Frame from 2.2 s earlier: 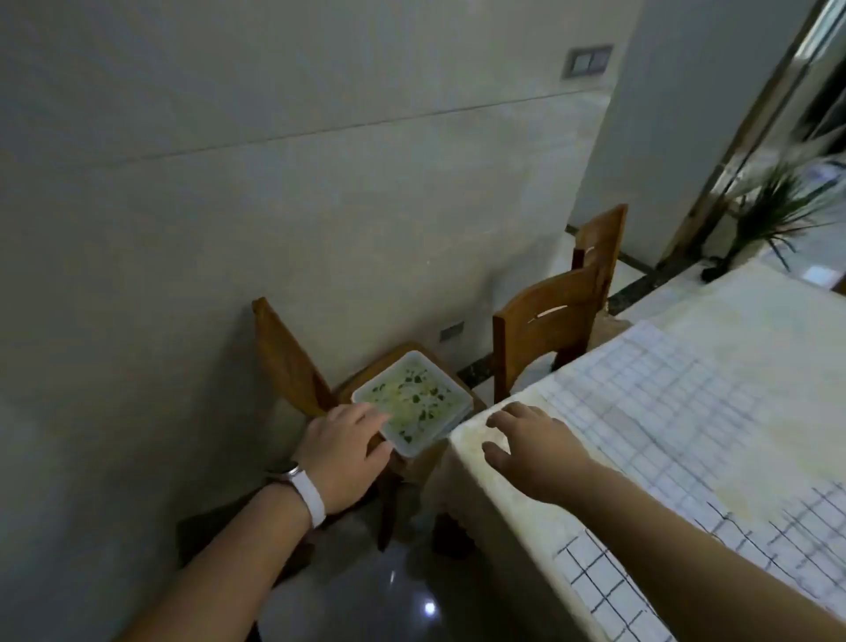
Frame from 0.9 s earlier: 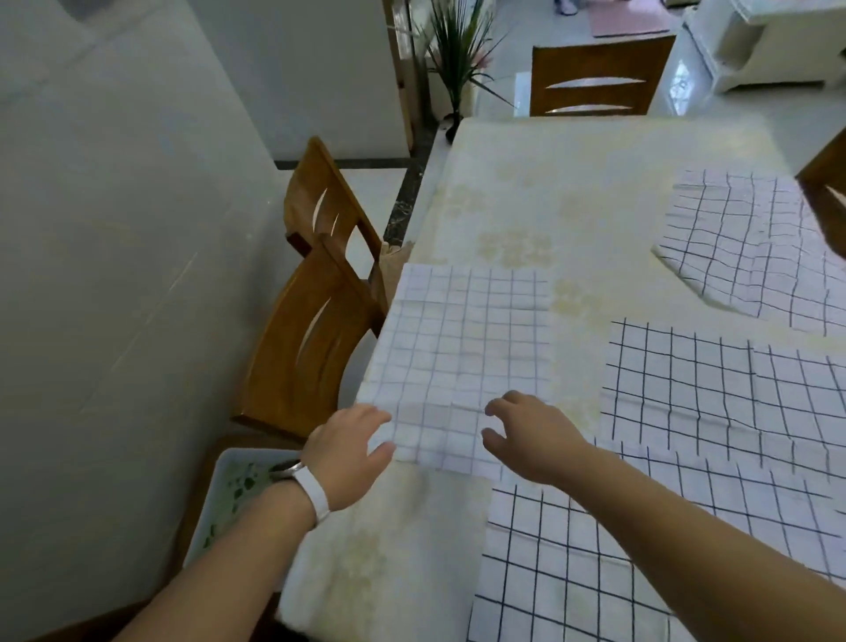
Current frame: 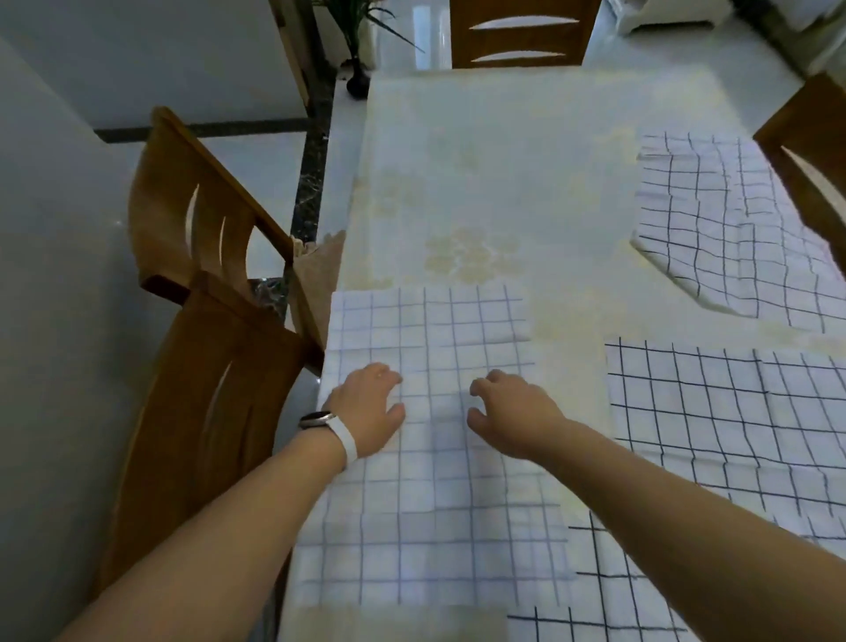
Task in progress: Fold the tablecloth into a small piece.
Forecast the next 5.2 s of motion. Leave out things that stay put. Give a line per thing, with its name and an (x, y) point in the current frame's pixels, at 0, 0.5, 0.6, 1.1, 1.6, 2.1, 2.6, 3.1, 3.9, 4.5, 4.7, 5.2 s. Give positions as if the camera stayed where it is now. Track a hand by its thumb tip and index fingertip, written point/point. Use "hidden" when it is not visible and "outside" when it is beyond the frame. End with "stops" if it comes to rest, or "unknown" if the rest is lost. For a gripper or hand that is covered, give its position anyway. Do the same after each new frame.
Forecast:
white grid-patterned tablecloth: (434, 430) (434, 430) (434, 430) (430, 416) (434, 419) (435, 463) (435, 546) (432, 509) (435, 494) (440, 510) (438, 506) (443, 518)
left hand: (402, 400)/(399, 374) (393, 304)/(395, 288) (390, 300)/(392, 284) (393, 297)/(389, 296) (374, 280)/(376, 290) (354, 339)/(354, 343) (339, 522)/(342, 524) (342, 585)/(343, 584) (354, 604)/(347, 584) (384, 447)/(384, 437) (390, 414)/(387, 408) (385, 429)/(376, 424)
right hand: (468, 405)/(473, 388) (467, 303)/(467, 287) (466, 302)/(466, 281) (463, 301)/(465, 291) (490, 284)/(491, 288) (518, 335)/(516, 334) (536, 510)/(530, 499) (524, 597)/(517, 578) (509, 620)/(505, 576) (507, 467)/(501, 447) (504, 428)/(500, 407) (497, 424)/(501, 420)

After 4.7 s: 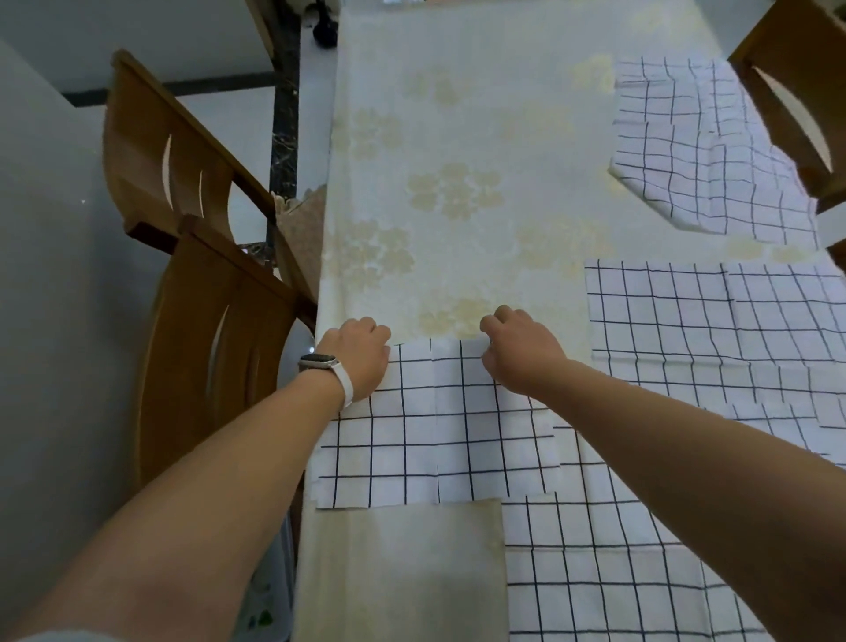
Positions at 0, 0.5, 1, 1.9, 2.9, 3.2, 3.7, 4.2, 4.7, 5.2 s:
white grid-patterned tablecloth: (436, 421) (441, 430) (455, 428) (446, 423) (428, 418) (418, 421) (419, 424) (409, 429) stops
left hand: (386, 340)/(383, 336) (382, 356)/(373, 353) (363, 357)/(361, 351) (367, 348)/(365, 343) (328, 405)/(315, 402) (330, 435)/(316, 437) (312, 426)/(314, 433) (300, 423)/(291, 413) (302, 409)/(305, 413) (308, 419)/(314, 428)
right hand: (493, 344)/(488, 327) (487, 343)/(490, 341) (505, 343)/(508, 343) (509, 345)/(515, 349) (377, 380)/(363, 363) (337, 402)/(317, 378) (333, 389)/(313, 370) (336, 374)/(313, 357) (335, 379)/(298, 368) (342, 363)/(331, 360)

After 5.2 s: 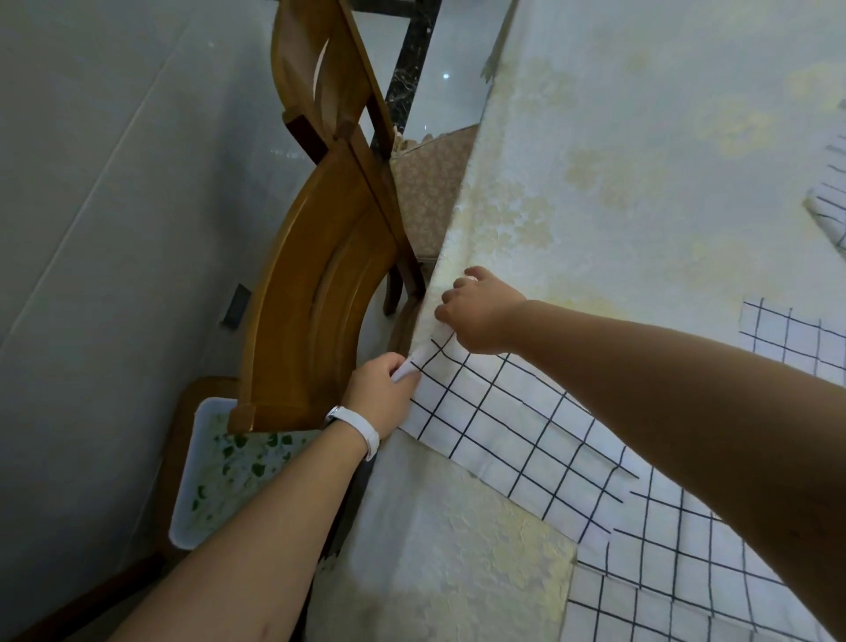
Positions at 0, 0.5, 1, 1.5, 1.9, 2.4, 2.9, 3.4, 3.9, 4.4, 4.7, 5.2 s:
white grid-patterned tablecloth: (518, 417) (588, 464) (655, 514) (606, 456) (596, 456) (608, 478) (594, 482) (522, 422) (521, 418) (525, 421) (518, 415) (517, 420)
left hand: (414, 367)/(417, 378) (503, 398)/(494, 416) (630, 500)/(616, 520) (642, 531)/(624, 540) (652, 563)/(626, 541) (565, 482)/(550, 454) (532, 448)/(524, 456) (482, 341)/(480, 332) (505, 440)/(522, 383) (514, 431)/(519, 393) (569, 480)/(557, 470) (510, 464)/(495, 442)
right hand: (461, 322)/(446, 315) (560, 342)/(547, 336) (689, 436)/(663, 417) (686, 492)/(673, 472) (682, 503)/(655, 468) (635, 431)/(606, 407) (568, 425)/(548, 403) (582, 376)/(565, 359) (559, 467)/(551, 420) (556, 444)/(550, 401) (593, 397)/(593, 366) (547, 380)/(517, 360)

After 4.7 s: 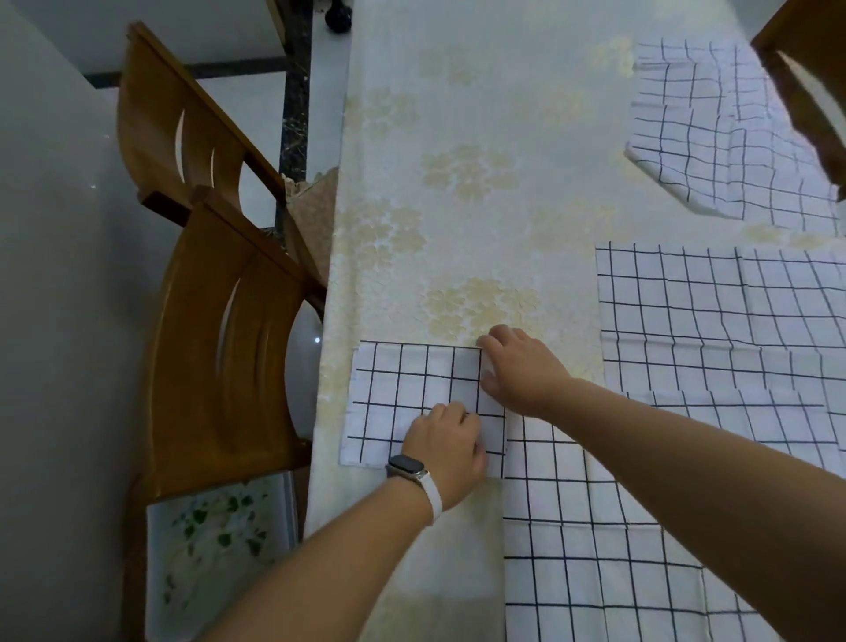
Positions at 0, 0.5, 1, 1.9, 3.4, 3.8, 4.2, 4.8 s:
white grid-patterned tablecloth: (423, 405) (424, 410) (425, 415) (434, 418) (464, 406) (468, 418) stops
left hand: (478, 448)/(468, 444) (426, 452)/(411, 436) (368, 442)/(335, 440) (354, 439)/(357, 443) (509, 501)/(493, 467) (475, 454)/(448, 411) (483, 462)/(447, 432) (441, 440)/(426, 444)
right hand: (483, 369)/(480, 341) (441, 366)/(412, 356) (401, 366)/(371, 350) (395, 352)/(386, 354) (529, 406)/(505, 386) (472, 413)/(454, 387) (467, 409)/(441, 376) (476, 381)/(473, 345)

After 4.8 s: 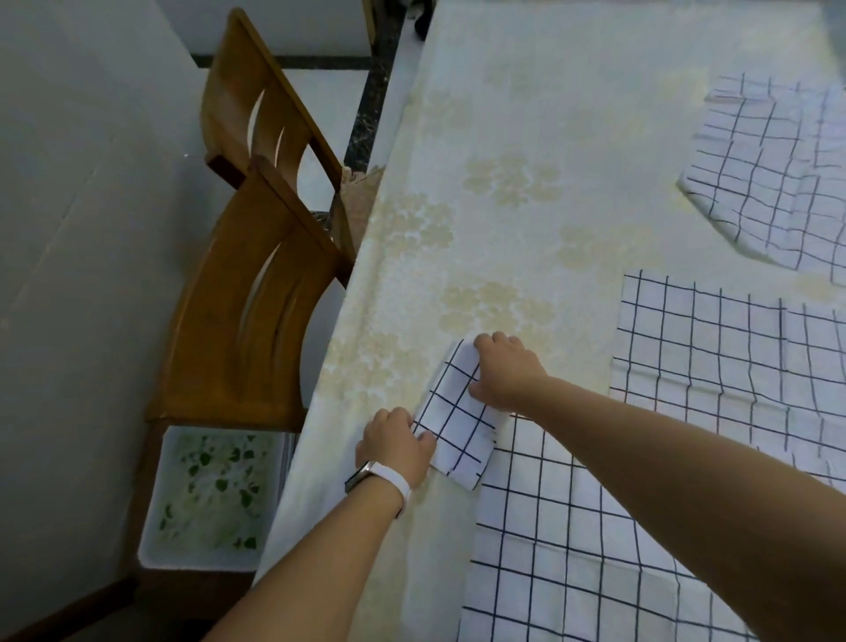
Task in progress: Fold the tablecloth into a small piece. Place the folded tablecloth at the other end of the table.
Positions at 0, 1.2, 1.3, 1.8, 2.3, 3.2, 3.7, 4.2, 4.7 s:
white grid-patterned tablecloth: (461, 412) (499, 478) (518, 498) outside outside outside outside hidden outside
left hand: (427, 429)/(413, 430) (450, 452)/(443, 461) (463, 460)/(469, 467) (662, 615)/(655, 635) outside outside outside outside outside
right hand: (474, 380)/(479, 346) (567, 494)/(566, 498) (588, 527)/(584, 531) outside outside outside unknown

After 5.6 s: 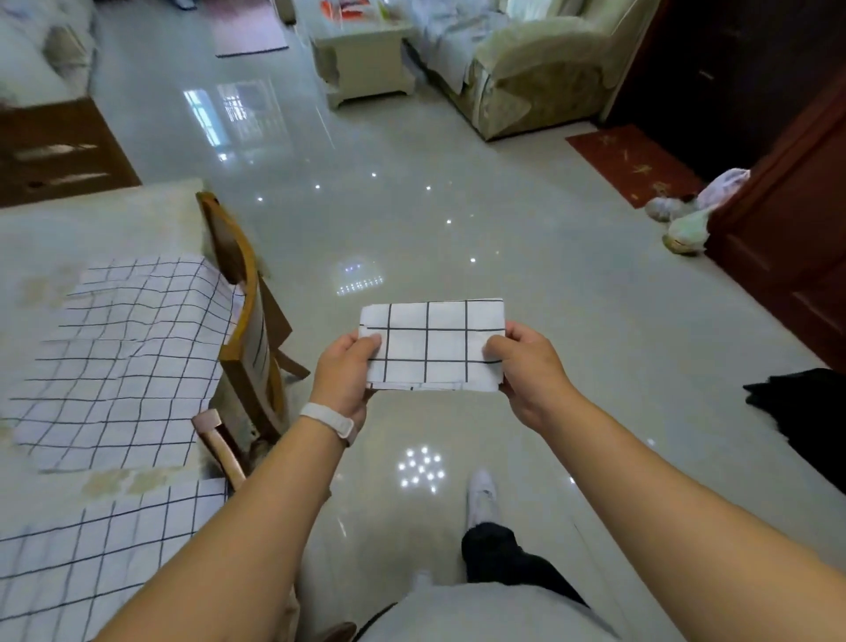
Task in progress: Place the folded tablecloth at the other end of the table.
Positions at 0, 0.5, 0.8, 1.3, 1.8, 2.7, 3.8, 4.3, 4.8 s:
white grid-patterned tablecloth: (432, 345) (427, 238) (415, 191) (339, 155) (259, 89) (214, 58) (79, 42) (35, 53) (3, 18)
left hand: (378, 341)/(384, 335) (386, 240)/(390, 238) (374, 192)/(380, 190) (307, 161)/(312, 161) (227, 90)/(229, 89) (191, 73)/(189, 78) (48, 46)/(48, 42) (10, 61)/(10, 69) outside
right hand: (485, 354)/(478, 339) (470, 241)/(465, 230) (456, 195)/(448, 185) (375, 150)/(369, 141) (295, 86)/(288, 76) (239, 45)/(231, 35) (105, 35)/(98, 26) (54, 41)/(45, 31) (20, 10)/(9, 3)

